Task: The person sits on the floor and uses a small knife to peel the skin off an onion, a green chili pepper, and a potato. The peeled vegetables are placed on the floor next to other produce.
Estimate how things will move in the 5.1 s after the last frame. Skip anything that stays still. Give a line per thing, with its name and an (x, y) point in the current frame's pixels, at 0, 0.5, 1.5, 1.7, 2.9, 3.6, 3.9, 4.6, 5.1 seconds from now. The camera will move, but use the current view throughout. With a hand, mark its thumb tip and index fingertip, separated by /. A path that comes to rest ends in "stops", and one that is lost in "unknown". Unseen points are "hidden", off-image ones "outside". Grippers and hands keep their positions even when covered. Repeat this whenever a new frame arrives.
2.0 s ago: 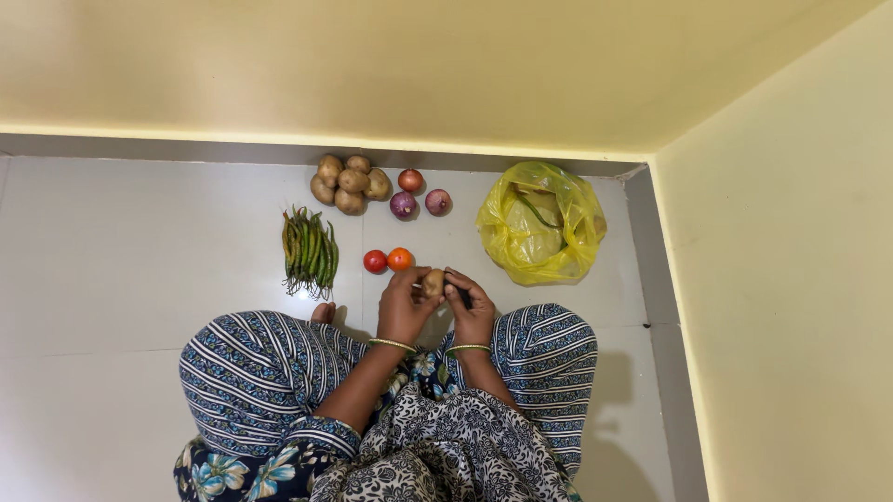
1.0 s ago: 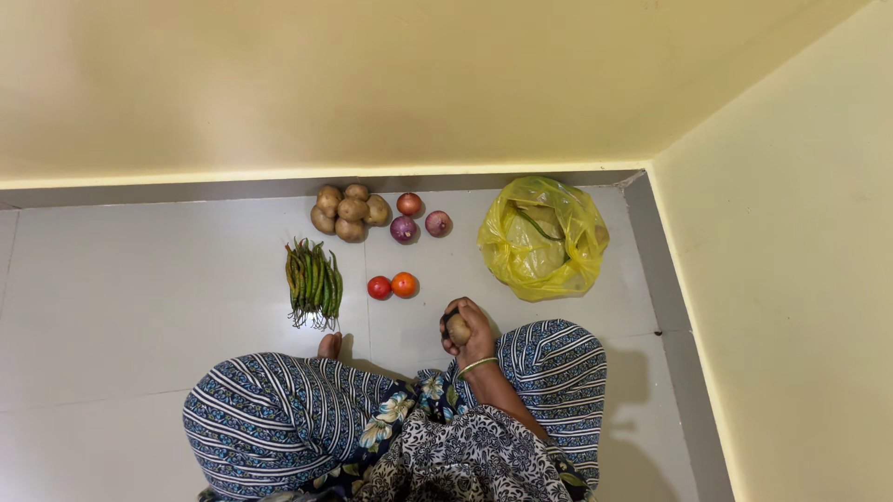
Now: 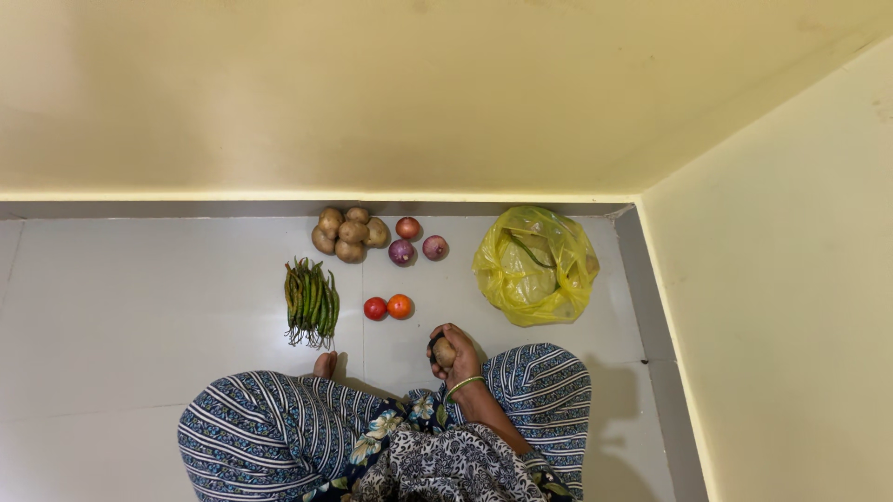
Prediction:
small brown potato: (444, 353) (454, 340) (426, 312) (434, 327) (441, 332) (422, 327) (436, 334) (427, 336) (419, 329)
small black cloth: (434, 344) (445, 330) (441, 310) (447, 320) (439, 306) (440, 310) (441, 312) (439, 330) (440, 331)
left hand: (503, 434)/(509, 414) (474, 403)/(473, 381) (428, 329)/(427, 306) (440, 341)/(438, 318) (441, 345)/(440, 320) (429, 342)/(425, 320) (432, 348)/(428, 320) (434, 355)/(429, 320) (415, 347)/(412, 317)
right hand: (448, 325)/(437, 336) (468, 315)/(454, 319) (435, 339)/(428, 320) (444, 318)/(434, 304) (457, 298)/(433, 295) (437, 328)/(425, 312) (453, 312)/(438, 295) (449, 333)/(437, 313) (445, 334)/(437, 314)

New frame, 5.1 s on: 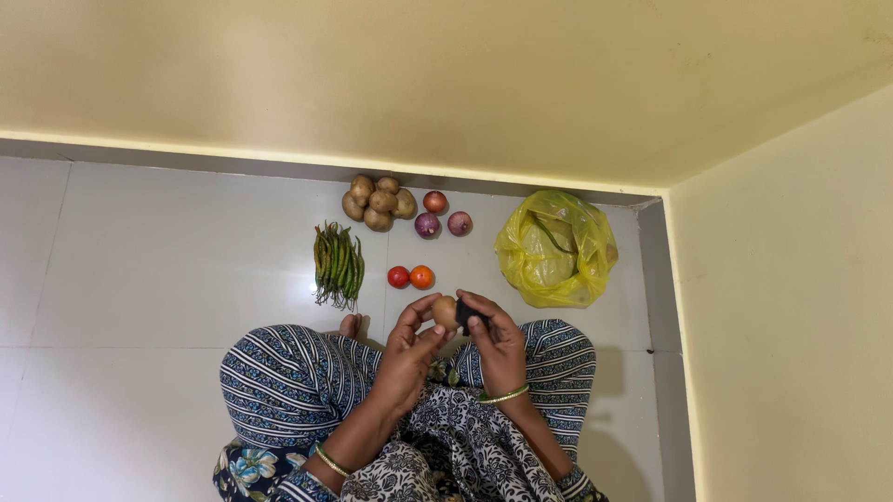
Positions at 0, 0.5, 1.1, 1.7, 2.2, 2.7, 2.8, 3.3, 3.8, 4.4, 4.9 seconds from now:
small brown potato: (445, 311) (451, 330) (444, 322) (456, 337) (447, 320) (461, 330) (455, 323) (449, 327) (449, 322) (354, 236) (325, 215)
small black cloth: (466, 315) (471, 326) (475, 332) (480, 320) (476, 334) (486, 322) (482, 323) (478, 334) (478, 330) (487, 329) (469, 337)
left hand: (441, 327)/(438, 299) (451, 343)/(454, 310) (435, 337)/(437, 303) (455, 352)/(454, 311) (449, 342)/(442, 303) (459, 348)/(453, 308) (454, 339)/(447, 303) (460, 349)/(453, 309) (456, 343)/(448, 306) (368, 246)/(343, 223) (341, 217)/(314, 208)
right hand: (471, 318)/(464, 299) (469, 330)/(461, 310) (470, 337)/(468, 316) (479, 322)/(471, 305) (466, 341)/(464, 322) (481, 323)/(473, 309) (477, 324)/(471, 310) (467, 333)/(466, 317) (471, 329)/(467, 316) (481, 326)/(479, 314) (465, 335)/(462, 323)

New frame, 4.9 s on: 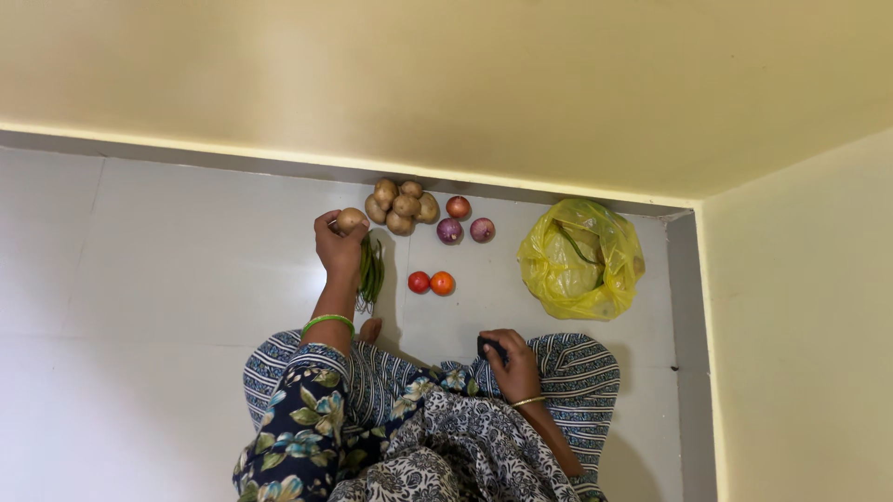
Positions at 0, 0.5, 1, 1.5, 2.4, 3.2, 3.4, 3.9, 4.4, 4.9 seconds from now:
small brown potato: (350, 220) (348, 201) (358, 188) (345, 190) stops
small black cloth: (491, 349) (485, 349) (487, 349) (491, 340) (583, 270) (588, 269) (592, 262) hidden hidden hidden
left hand: (367, 222)/(340, 213) (361, 199)/(335, 199) (362, 195)/(346, 179) (349, 204)/(335, 194) (410, 262)/(397, 230) (433, 272)/(429, 252) (435, 272)/(432, 254) stops
right hand: (487, 346)/(484, 334) (480, 347)/(479, 335) (483, 345)/(480, 332) (482, 339)/(484, 325) (579, 267)/(586, 254) (584, 274)/(585, 265) (589, 266)/(592, 253) (577, 262)/(575, 236) (567, 256)/(576, 244) (574, 263)/(580, 249)

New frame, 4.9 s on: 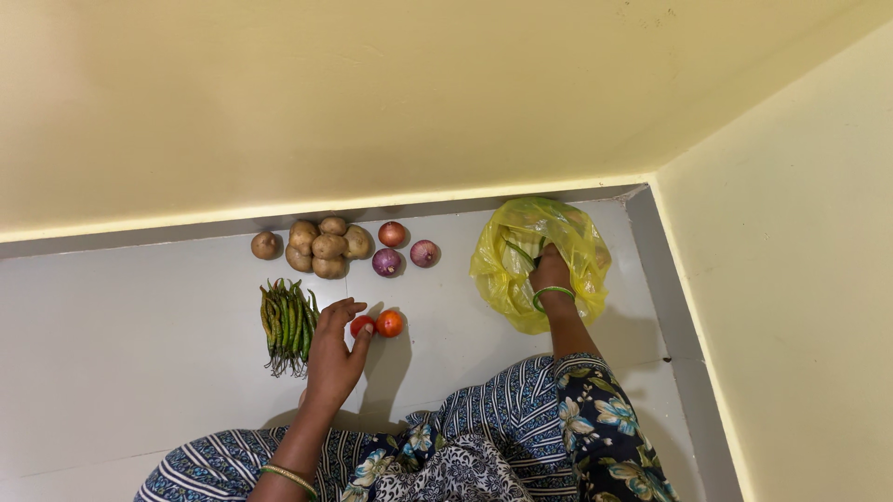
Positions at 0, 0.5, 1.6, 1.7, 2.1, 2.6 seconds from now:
few long green chilies: (522, 252) (531, 249) (558, 280) (557, 281) (545, 287) (548, 285)
right hand: (538, 270)/(542, 254) (537, 270)/(544, 255) (557, 275)/(559, 271) (556, 275)/(559, 270) (549, 275)/(549, 267) (549, 276)/(548, 268)

